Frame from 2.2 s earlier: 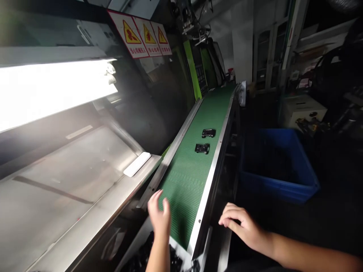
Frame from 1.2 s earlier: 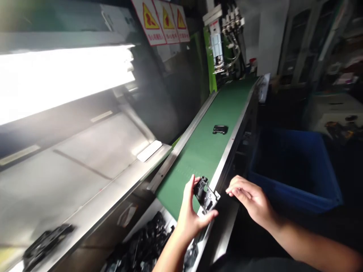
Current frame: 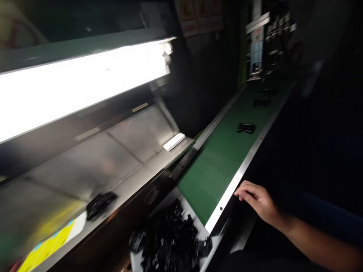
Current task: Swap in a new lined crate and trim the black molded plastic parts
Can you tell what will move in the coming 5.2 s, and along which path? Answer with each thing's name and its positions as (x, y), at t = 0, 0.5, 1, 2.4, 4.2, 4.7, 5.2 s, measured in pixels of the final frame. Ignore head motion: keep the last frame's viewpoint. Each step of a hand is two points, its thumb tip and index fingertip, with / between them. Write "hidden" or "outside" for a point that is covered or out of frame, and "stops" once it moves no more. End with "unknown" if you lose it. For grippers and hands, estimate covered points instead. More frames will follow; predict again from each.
black molded plastic part: (246, 128) (246, 128) (245, 126) (194, 247) hidden hidden hidden
right hand: (240, 192)/(237, 196) (285, 190)/(277, 195) (312, 202)/(302, 207) (206, 260)/(204, 270) (217, 205)/(218, 212) unknown

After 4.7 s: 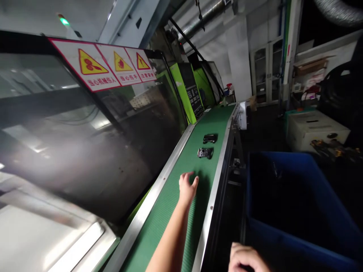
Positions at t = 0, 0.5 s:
left hand: (196, 176)/(193, 173) (210, 161)/(195, 154)

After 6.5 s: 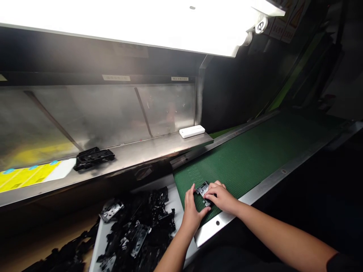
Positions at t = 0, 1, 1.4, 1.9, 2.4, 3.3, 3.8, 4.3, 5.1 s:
black molded plastic part: (205, 193) (195, 198) hidden hidden hidden hidden hidden hidden hidden
white plastic tray: (139, 230) (139, 230) (139, 230) (139, 230) (150, 248) (147, 253) (145, 259) outside outside
left hand: (207, 207)/(194, 185) (196, 211)/(183, 191) (92, 236)/(56, 238) outside outside outside outside outside outside
right hand: (206, 195)/(204, 200) (217, 194)/(212, 195) (219, 200)/(216, 198) (215, 221)/(206, 218) outside (174, 247)/(176, 232) (175, 245)/(178, 234) (53, 216)/(52, 203) outside

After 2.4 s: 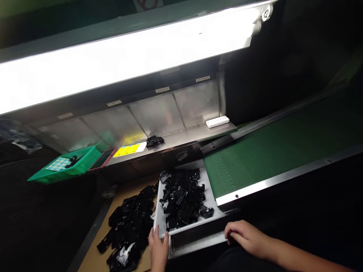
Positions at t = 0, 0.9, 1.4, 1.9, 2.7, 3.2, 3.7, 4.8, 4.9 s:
white plastic tray: (186, 198) (181, 204) (179, 207) (168, 211) (163, 209) stops
left hand: (164, 231)/(159, 226) (161, 230)/(159, 219) (160, 237)/(164, 228) (160, 240)/(168, 229) (156, 251)/(164, 249) unknown
right hand: (231, 235)/(225, 243) (203, 206)/(205, 197) (204, 205)/(206, 200) (141, 167)/(140, 161) (134, 206)/(131, 207) (173, 248)/(174, 248) (177, 243)/(180, 244) (120, 248)/(119, 261) (114, 255)/(117, 265)

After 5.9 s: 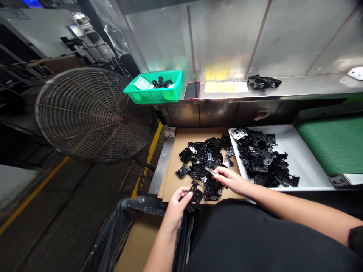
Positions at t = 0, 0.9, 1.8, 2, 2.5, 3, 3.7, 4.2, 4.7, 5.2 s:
black molded plastic part: (194, 198) (204, 183) (204, 185) (204, 187) (207, 189) (226, 183) (291, 180) (311, 178) (307, 181) (248, 196)
small trimming knife: (213, 172) (221, 175) (213, 191) (213, 192) (215, 193) (230, 190) (296, 171) (320, 182) (314, 178) (268, 188)
left hand: (192, 192)/(191, 192) (208, 192)/(185, 169) (212, 200)/(183, 170) (212, 201)/(183, 172) (216, 202)/(188, 172) (231, 196)/(203, 168) (293, 201)/(239, 163) (280, 186)/(261, 166) (287, 196)/(247, 160) (235, 210)/(208, 169)
right hand: (213, 177)/(217, 181) (225, 178)/(218, 179) (221, 191)/(220, 192) (222, 192)/(221, 193) (223, 195)/(223, 197) (238, 192)/(238, 193) (302, 170)/(295, 169) (318, 198)/(301, 182) (312, 198)/(292, 183) (262, 211)/(251, 193)

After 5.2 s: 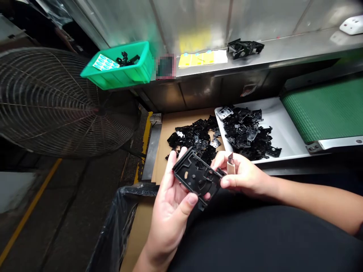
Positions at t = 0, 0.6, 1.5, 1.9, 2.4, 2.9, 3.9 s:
black molded plastic part: (198, 177) (173, 180) (183, 175) (185, 176) (193, 162) (188, 168) (178, 177)
small trimming knife: (231, 165) (199, 172) (215, 149) (229, 157) (227, 156) (229, 168) (226, 169)
left hand: (195, 190)/(174, 154) (184, 202)/(155, 160) (194, 203)/(159, 155) (197, 207)/(159, 158) (187, 171)/(184, 156) (196, 187)/(166, 152) (199, 208)/(137, 180)
right hand: (221, 187)/(217, 171) (189, 191)/(192, 177) (196, 163)/(184, 140) (209, 172)/(198, 149) (207, 171)/(206, 160) (211, 185)/(204, 170) (207, 188)/(200, 175)

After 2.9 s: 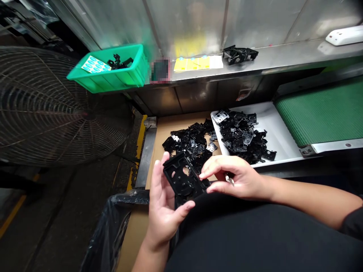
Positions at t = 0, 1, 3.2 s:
black molded plastic part: (185, 180) (174, 191) hidden
small trimming knife: (229, 179) (226, 181) (196, 189)
left hand: (195, 200)/(161, 162) (197, 225)/(128, 199) (168, 206)/(168, 207)
right hand: (210, 198)/(202, 182) (206, 202)/(198, 188) (193, 188)/(189, 185)

